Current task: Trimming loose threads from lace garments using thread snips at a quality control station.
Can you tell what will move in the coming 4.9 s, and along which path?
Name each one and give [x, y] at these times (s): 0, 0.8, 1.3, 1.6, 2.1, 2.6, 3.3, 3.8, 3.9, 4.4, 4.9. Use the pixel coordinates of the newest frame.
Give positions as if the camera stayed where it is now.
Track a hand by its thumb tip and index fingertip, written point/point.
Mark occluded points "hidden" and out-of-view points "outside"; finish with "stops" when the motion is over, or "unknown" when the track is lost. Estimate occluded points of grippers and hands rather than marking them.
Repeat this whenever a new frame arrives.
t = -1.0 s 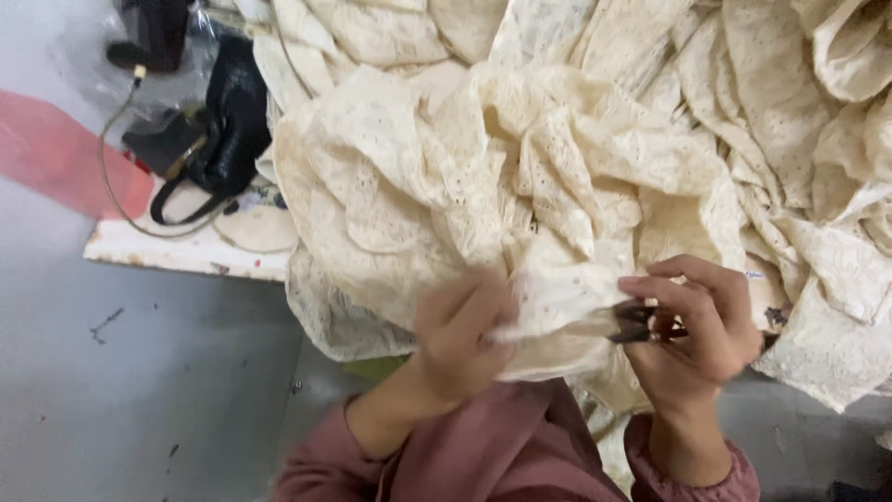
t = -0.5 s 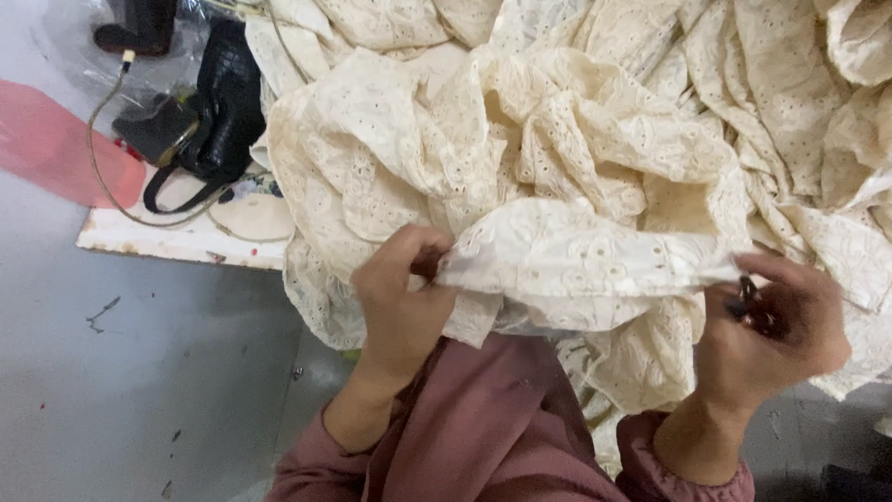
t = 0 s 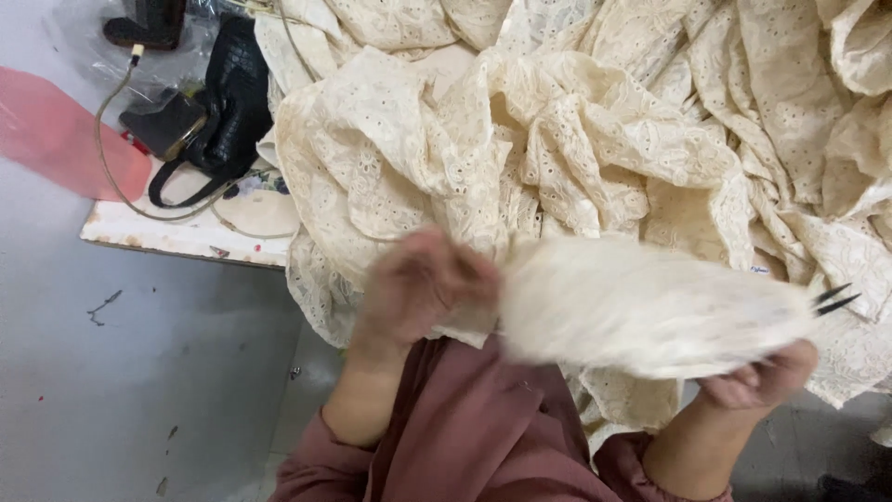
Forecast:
cream eyelet lace garment: [513, 209] [518, 209] [511, 201] [511, 203] [504, 209] [489, 192] [529, 187] [533, 146] [526, 158] [540, 164] [535, 167]
dark thread snips: [817, 307] [733, 277] [689, 336] [776, 344] [771, 360] [715, 194] [651, 206] [825, 105] [793, 92] [705, 337] [728, 361]
left hand: [443, 233]/[465, 281] [480, 254]/[492, 252] [447, 252]/[480, 242] [451, 267]/[446, 280] [376, 276]/[371, 261] [382, 186]/[303, 171] [464, 155]/[470, 122] outside [614, 150]/[570, 156] [617, 210]/[562, 265] [602, 171]/[606, 163]
right hand: [754, 338]/[746, 319] [736, 280]/[701, 284] [759, 292]/[746, 282] [713, 303]/[741, 309] [691, 309]/[700, 299] [691, 182]/[713, 172] [624, 213]/[635, 184] [767, 59]/[779, 62] [731, 51]/[739, 54] [659, 322]/[667, 291] [671, 317]/[696, 318]

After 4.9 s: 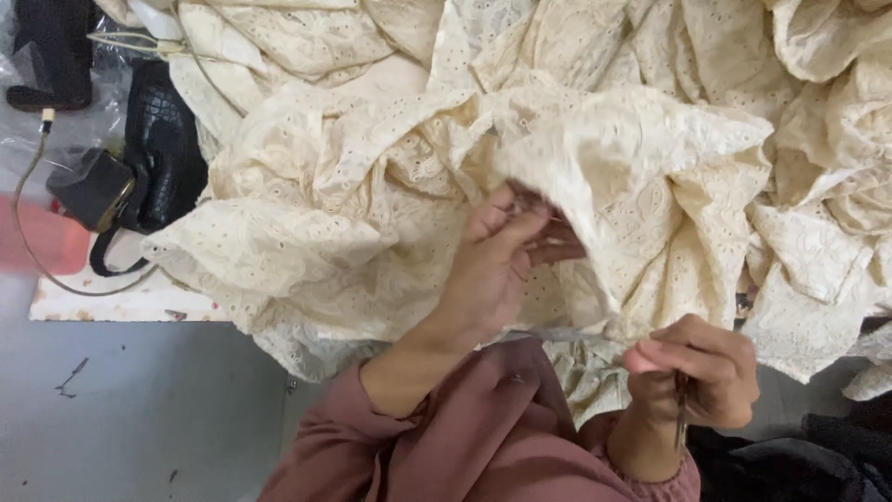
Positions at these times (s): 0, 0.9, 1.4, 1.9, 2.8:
cream eyelet lace garment: [474, 216] [501, 226] [488, 229] [478, 226] [472, 227]
dark thread snips: [680, 402] [713, 372] [643, 323] [641, 329] [636, 387]
left hand: [541, 215]/[543, 208] [627, 330]/[629, 323] [595, 314]/[606, 322] [590, 313]/[594, 324] [516, 223]/[537, 221]
right hand: [623, 359]/[649, 354] [669, 346]/[652, 333] [639, 338]/[639, 304] [618, 328]/[648, 314] [615, 373]/[585, 357]

